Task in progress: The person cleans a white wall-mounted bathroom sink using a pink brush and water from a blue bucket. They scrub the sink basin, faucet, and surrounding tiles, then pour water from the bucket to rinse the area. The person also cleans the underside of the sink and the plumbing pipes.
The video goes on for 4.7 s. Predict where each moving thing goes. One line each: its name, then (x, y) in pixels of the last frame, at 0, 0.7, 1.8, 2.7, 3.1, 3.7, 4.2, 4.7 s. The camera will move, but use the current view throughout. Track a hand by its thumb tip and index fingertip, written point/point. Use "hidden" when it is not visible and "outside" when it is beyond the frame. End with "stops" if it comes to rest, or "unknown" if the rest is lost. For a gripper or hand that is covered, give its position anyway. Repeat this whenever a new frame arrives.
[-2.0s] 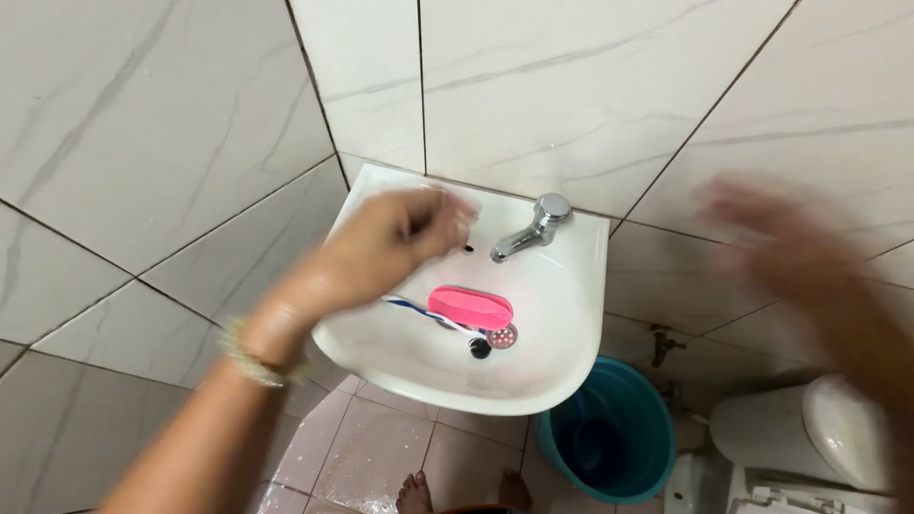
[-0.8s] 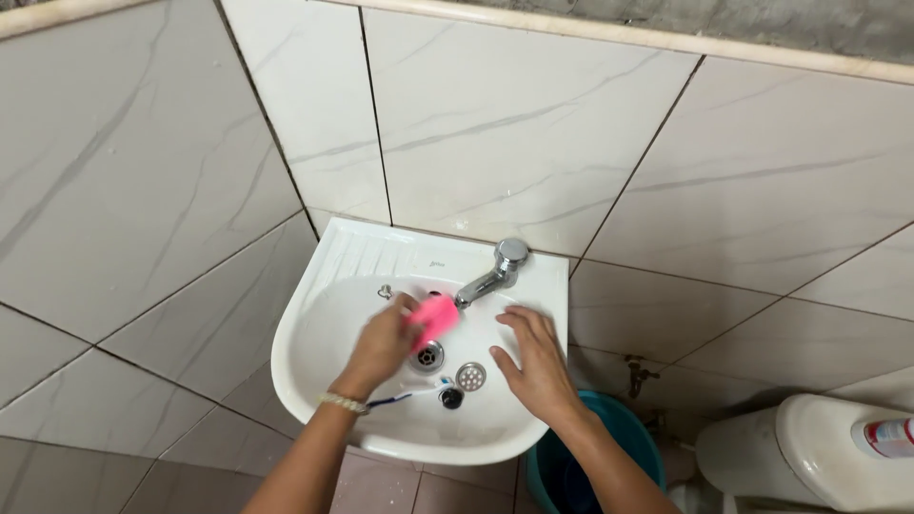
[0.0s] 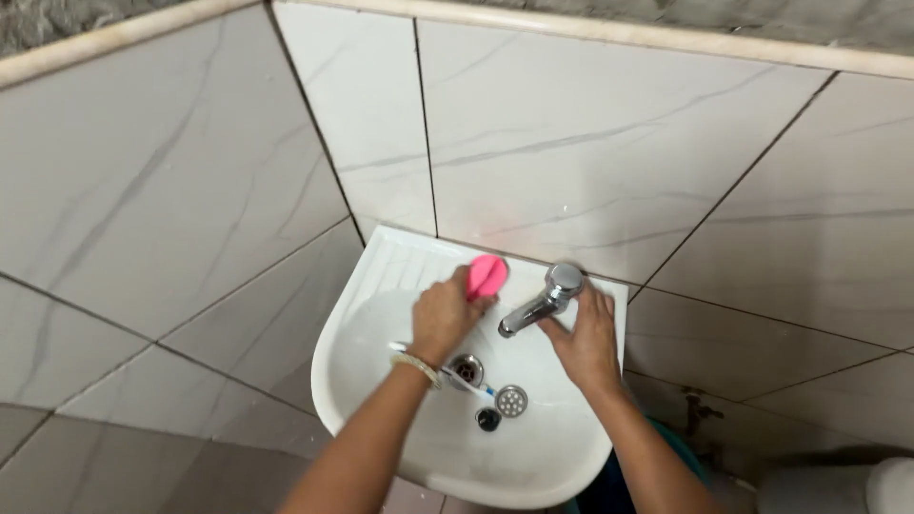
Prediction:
pink scrub brush: (484, 280) (421, 253) (622, 319) (598, 431) (540, 447) (463, 433) (446, 413) (446, 374)
left hand: (482, 292)/(456, 273) (450, 269)/(420, 262) (631, 332)/(613, 315) (612, 432)/(581, 401) (563, 447)/(521, 432) (481, 437)/(463, 414) (459, 410)/(447, 390) (469, 387)/(454, 357)
right hand: (538, 320)/(571, 278) (543, 323)/(563, 285) (627, 384)/(635, 358) (637, 384)/(625, 361) (619, 379)/(629, 359) (609, 374)/(630, 354) (578, 381)/(602, 342) (560, 383)/(601, 335)

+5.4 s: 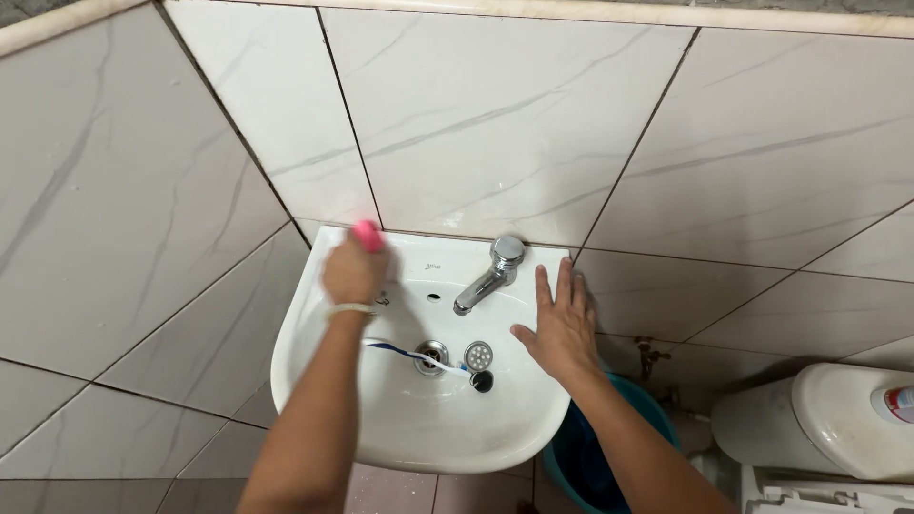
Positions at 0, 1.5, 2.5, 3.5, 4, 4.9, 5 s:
pink scrub brush: (366, 240) (413, 259) (398, 301) (412, 247) stops
blue and white toothbrush: (417, 356) (417, 356) (417, 356) (394, 345) (475, 381) (413, 364) (403, 352)
left hand: (382, 249)/(360, 250) (434, 272)/(405, 249) (415, 317)/(387, 301) (373, 355)/(373, 356) (448, 388)/(439, 395) (399, 369)/(395, 375) (386, 365)/(382, 372)
right hand: (512, 330)/(542, 268) (517, 315)/(532, 264) (514, 309)/(526, 263) (505, 317)/(502, 304) (500, 328)/(507, 326) (504, 313)/(517, 321) (505, 313)/(518, 323)

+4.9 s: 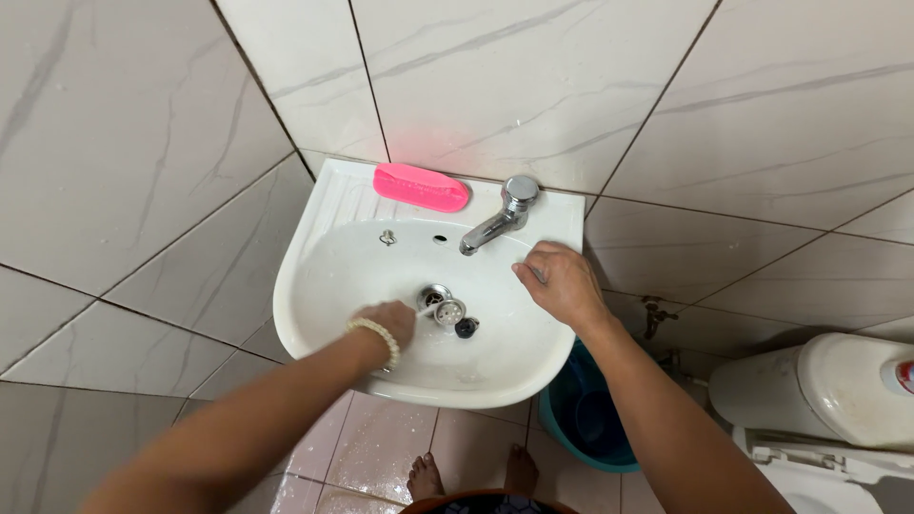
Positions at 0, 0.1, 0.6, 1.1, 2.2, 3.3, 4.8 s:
blue and white toothbrush: (420, 314) (410, 302) (427, 318) (428, 312) (415, 289) (419, 304) (427, 309)
left hand: (406, 319)/(401, 325) (393, 314)/(389, 321) (407, 324)/(404, 330) (410, 320)/(407, 324) (385, 299)/(382, 298) (393, 315)/(391, 316) (408, 329)/(407, 324)

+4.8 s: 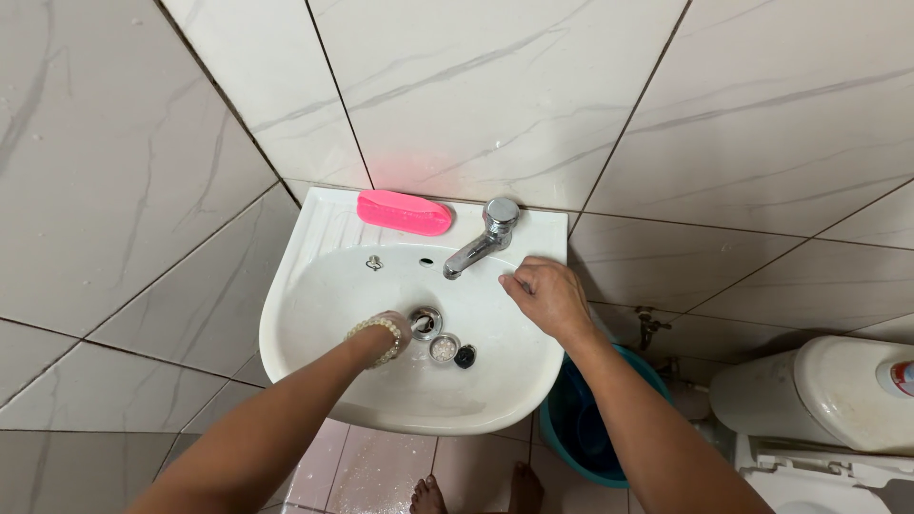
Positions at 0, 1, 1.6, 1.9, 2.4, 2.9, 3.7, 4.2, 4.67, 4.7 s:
blue and white toothbrush: (416, 327) (424, 319) (405, 316) (413, 322) (395, 320) (394, 313) (401, 333) (383, 281) (383, 289) (389, 283)
left hand: (397, 348)/(396, 343) (400, 349)/(397, 347) (405, 328)/(398, 329) (409, 330)/(402, 333) (381, 337)/(380, 331) (377, 325)/(374, 328) (383, 329)/(379, 325) (369, 281)/(362, 289) (372, 281)/(374, 285) (378, 277)/(381, 280)

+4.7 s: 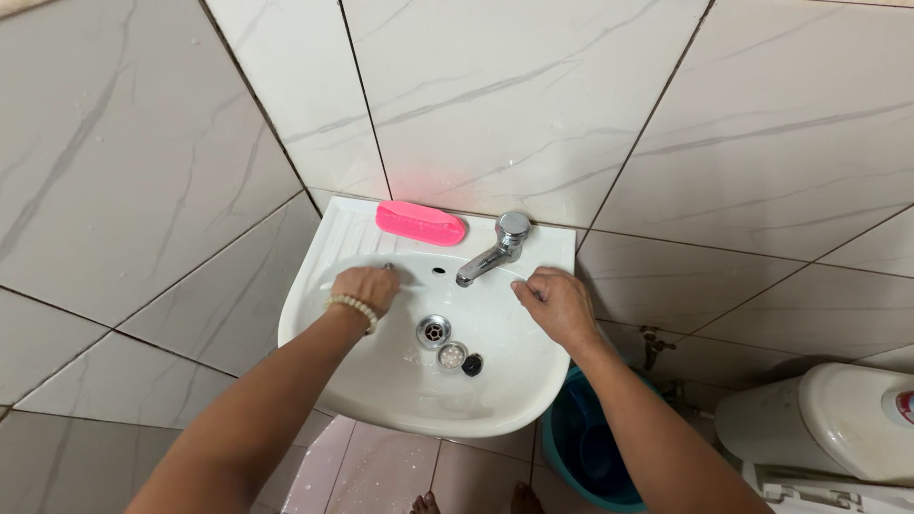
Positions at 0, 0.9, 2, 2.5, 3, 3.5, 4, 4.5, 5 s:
blue and white toothbrush: (403, 288) (448, 305) (440, 275) (463, 271) (448, 292) outside hidden hidden hidden
left hand: (394, 282)/(395, 285) (454, 304)/(445, 315) (421, 275)/(424, 275) (440, 279)/(446, 277) (431, 294)/(428, 293) outside unknown
right hand: (514, 285)/(536, 303) (515, 280)/(535, 299) (515, 281)/(537, 302) (518, 279)/(541, 299) (471, 321)/(472, 310) (119, 217)/outside unknown

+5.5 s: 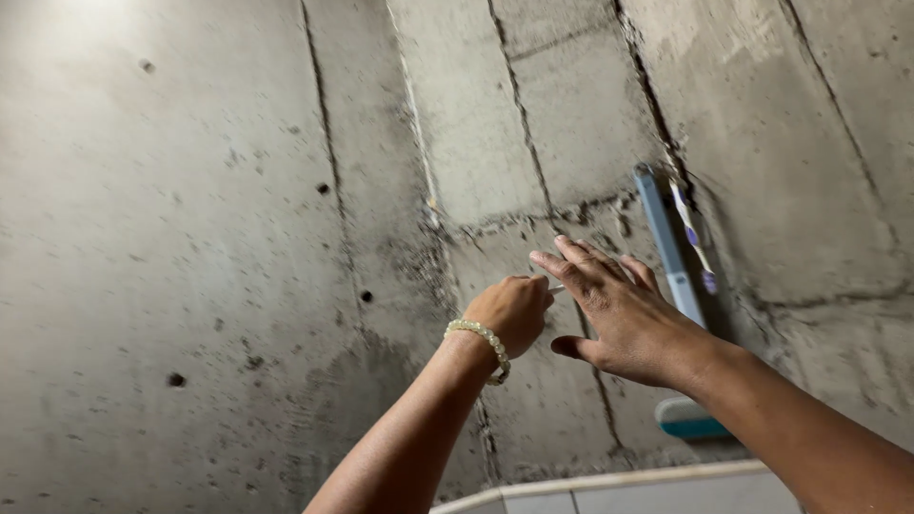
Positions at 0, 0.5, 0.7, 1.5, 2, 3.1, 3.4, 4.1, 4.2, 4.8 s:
blue and white toothbrush: (556, 288) (658, 411) (707, 483) outside outside outside outside outside outside outside
left hand: (548, 301)/(536, 306) (635, 418)/(627, 425) (681, 496)/(673, 504) outside outside outside outside outside outside outside
right hand: (558, 350)/(535, 250) (694, 454)/(666, 357) outside/(746, 420) outside outside outside outside outside outside outside

